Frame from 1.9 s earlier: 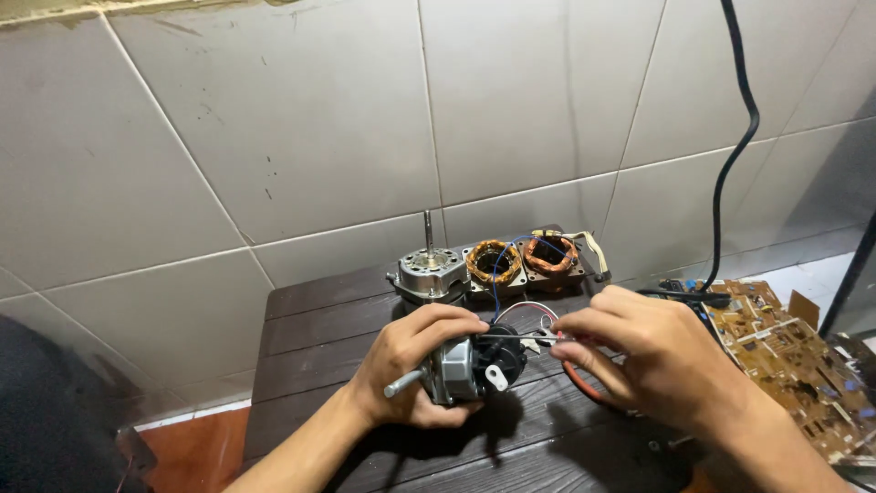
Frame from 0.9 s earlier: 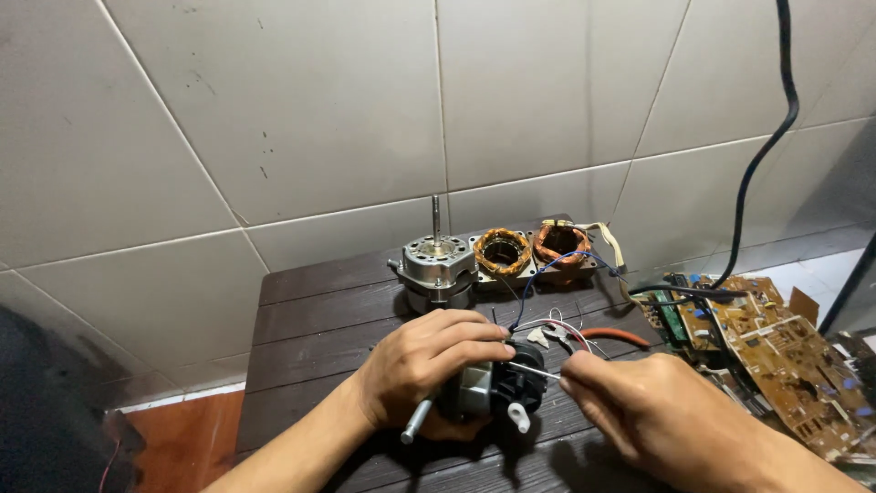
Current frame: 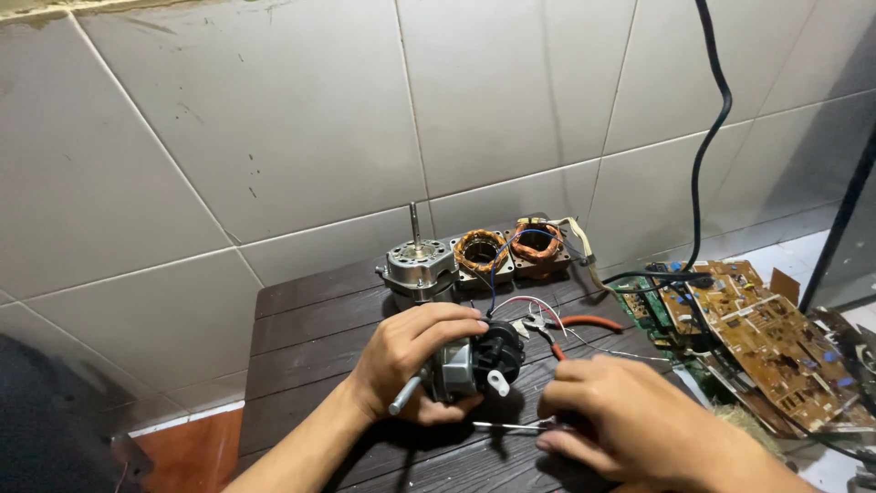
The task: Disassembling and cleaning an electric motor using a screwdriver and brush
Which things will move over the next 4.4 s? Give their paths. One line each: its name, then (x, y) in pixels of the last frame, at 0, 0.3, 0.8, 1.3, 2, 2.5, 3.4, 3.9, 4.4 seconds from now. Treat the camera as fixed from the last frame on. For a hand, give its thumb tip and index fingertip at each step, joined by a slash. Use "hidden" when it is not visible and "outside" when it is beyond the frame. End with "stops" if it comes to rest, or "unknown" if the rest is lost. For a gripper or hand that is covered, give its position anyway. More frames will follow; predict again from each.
silver motor with black gearbox: (460, 368) (461, 363) (459, 352) (461, 354) (462, 356) (463, 365) (455, 352) stops
red-handled screwdriver: (542, 427) (545, 450) stops
orange-handled brush: hidden (685, 465) (685, 465) (685, 465) (685, 465) (685, 465) (685, 465) (685, 465) (662, 477)
left hand: (478, 393)/(483, 329) (479, 391)/(482, 320) (480, 384)/(479, 312) (484, 387)/(477, 312) (485, 391)/(480, 313) (482, 404)/(483, 327) (474, 386)/(470, 313) (478, 377)/(474, 311) (483, 393)/(478, 309)
right hand: (539, 443)/(567, 424) (514, 282)/(523, 294) (499, 382)/(491, 328) (495, 367)/(490, 345) (503, 366)/(494, 342) (550, 339)/(541, 334) (526, 351)/(499, 309) (555, 379)/(581, 377) (645, 492)/(674, 473)

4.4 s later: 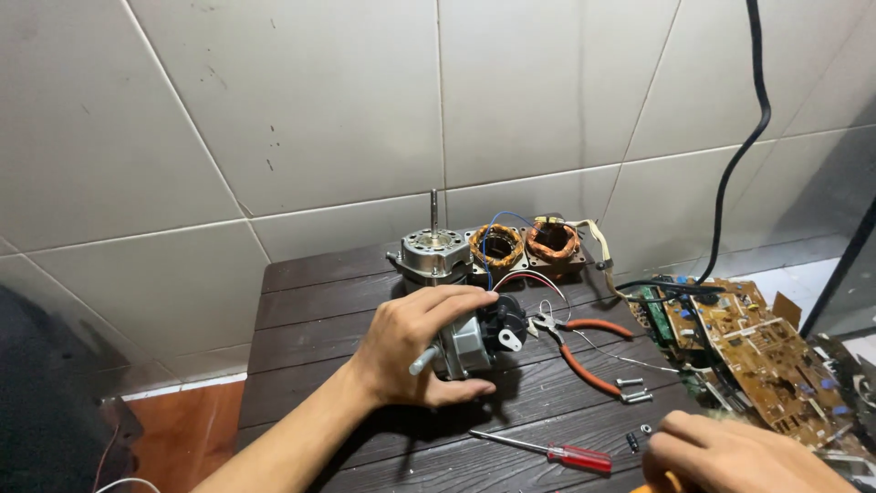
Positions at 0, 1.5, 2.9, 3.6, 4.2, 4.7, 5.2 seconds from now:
silver motor with black gearbox: (465, 342) (477, 351) (478, 343) (482, 347) (484, 348) (483, 359) (487, 363)
orange-handled brush: (662, 485) (549, 300) (569, 296) (569, 356) (562, 327) (569, 323) (571, 303)
left hand: (490, 385)/(494, 300) (490, 381)/(490, 312) (493, 375)/(487, 307) (495, 377)/(493, 308) (497, 377)/(496, 308) (494, 384)/(495, 321) (497, 403)/(508, 322)
right hand: outside/(672, 482) (528, 295)/(524, 290) (531, 303)/(524, 287) (537, 331)/(544, 315) (536, 311)/(528, 301) (542, 317)/(536, 310) (562, 293)/(565, 306)

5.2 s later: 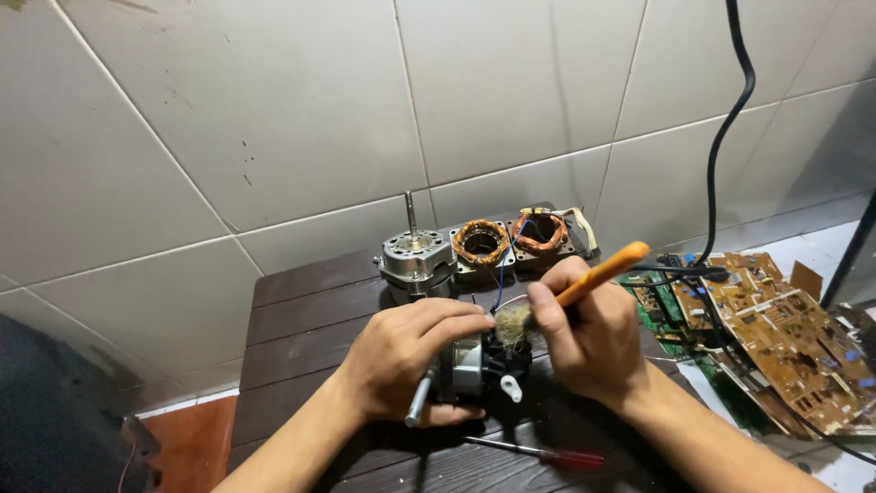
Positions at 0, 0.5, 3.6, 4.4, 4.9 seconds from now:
silver motor with black gearbox: (468, 367) (344, 359) hidden (333, 290) (333, 290)
orange-handled brush: (568, 294) (601, 296) (554, 365) stops
left hand: (481, 407)/(487, 324) (375, 394)/(354, 303) (390, 300)/(409, 275) (530, 369)/(545, 350) (505, 370)/(499, 338)
right hand: (539, 291)/(546, 304) (600, 294)/(590, 301) outside outside outside

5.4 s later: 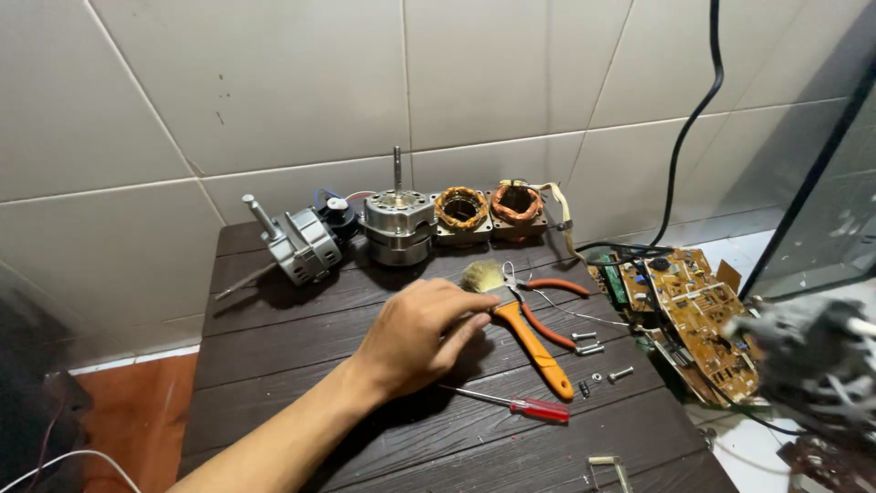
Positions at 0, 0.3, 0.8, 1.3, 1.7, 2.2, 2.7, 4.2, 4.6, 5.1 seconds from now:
grey vented motor with grey gearbox: (821, 359) (506, 273) (451, 286) (438, 303) (443, 307) (448, 300) (460, 304) (475, 297) (483, 280) (486, 280)
left hand: (482, 316)/(494, 301) (427, 337)/(453, 239) (448, 307)/(437, 256) (426, 318)/(443, 277) (444, 346)/(451, 271) (466, 352)/(445, 251) (469, 351)/(460, 247) (502, 370)/(445, 236) (485, 347)/(439, 242) (485, 345)/(442, 242)
right hand: (821, 424)/(796, 348) (532, 329)/(531, 237) (472, 317)/(479, 267) (497, 321)/(478, 285) (540, 304)/(496, 298) (559, 277)/(529, 273) (540, 295)/(511, 256) (554, 275)/(514, 257) (557, 260)/(520, 251) (567, 253)/(521, 250)

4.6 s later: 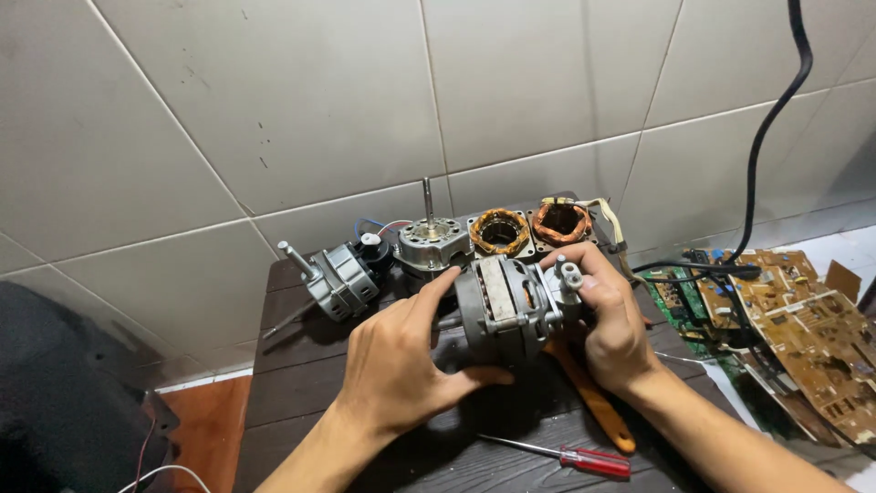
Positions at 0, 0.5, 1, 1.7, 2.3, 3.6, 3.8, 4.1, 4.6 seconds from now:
red-handled screwdriver: (560, 456) (560, 456) (560, 456) (560, 456) (560, 456) (579, 343) (582, 346) (577, 353) (562, 372)
grey vented motor with grey gearbox: (504, 307) (505, 308) (507, 310) (482, 334) (463, 321) (484, 331) (479, 327) (478, 330) (479, 339)
left hand: (508, 380)/(453, 268) (507, 378)/(457, 268) (504, 373)/(459, 265) (466, 392)/(453, 282) (450, 371)/(431, 291) (501, 370)/(495, 280) (497, 358)/(496, 281) (492, 356)/(501, 286) (503, 374)/(510, 303)
right hand: (585, 283)/(546, 271) (591, 278)/(545, 271) (553, 285)/(538, 274) (521, 295)/(527, 328) (524, 337)/(552, 329) (587, 346)/(565, 346) (590, 350)/(567, 346) (585, 353)/(566, 354) (573, 384)/(551, 360)

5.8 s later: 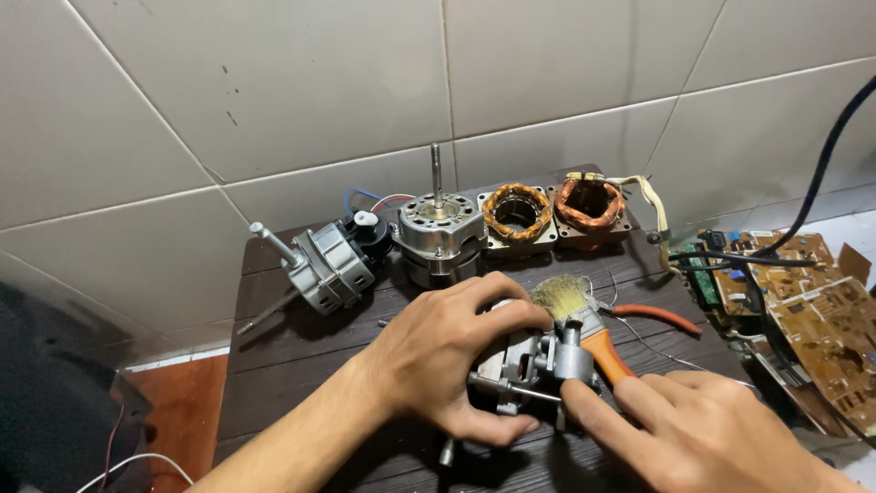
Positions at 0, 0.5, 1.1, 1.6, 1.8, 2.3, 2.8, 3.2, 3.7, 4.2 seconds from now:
red-handled screwdriver: (564, 401) (626, 349) (627, 367) (618, 364) (623, 376) (621, 369) (620, 376) (619, 386) (623, 362) (620, 381)
left hand: (531, 422)/(547, 325) (548, 416)/(550, 310) (548, 406)/(541, 310) (540, 410)/(541, 310) stops
right hand: (626, 409)/(575, 382) (624, 346)/(625, 328) (638, 376)/(653, 371) (640, 375)/(632, 341) (638, 373)/(640, 390) (627, 393)/(630, 352) (633, 369)/(639, 375) (630, 364)/(639, 395) (627, 384)/(625, 356) (641, 366)/(620, 364)

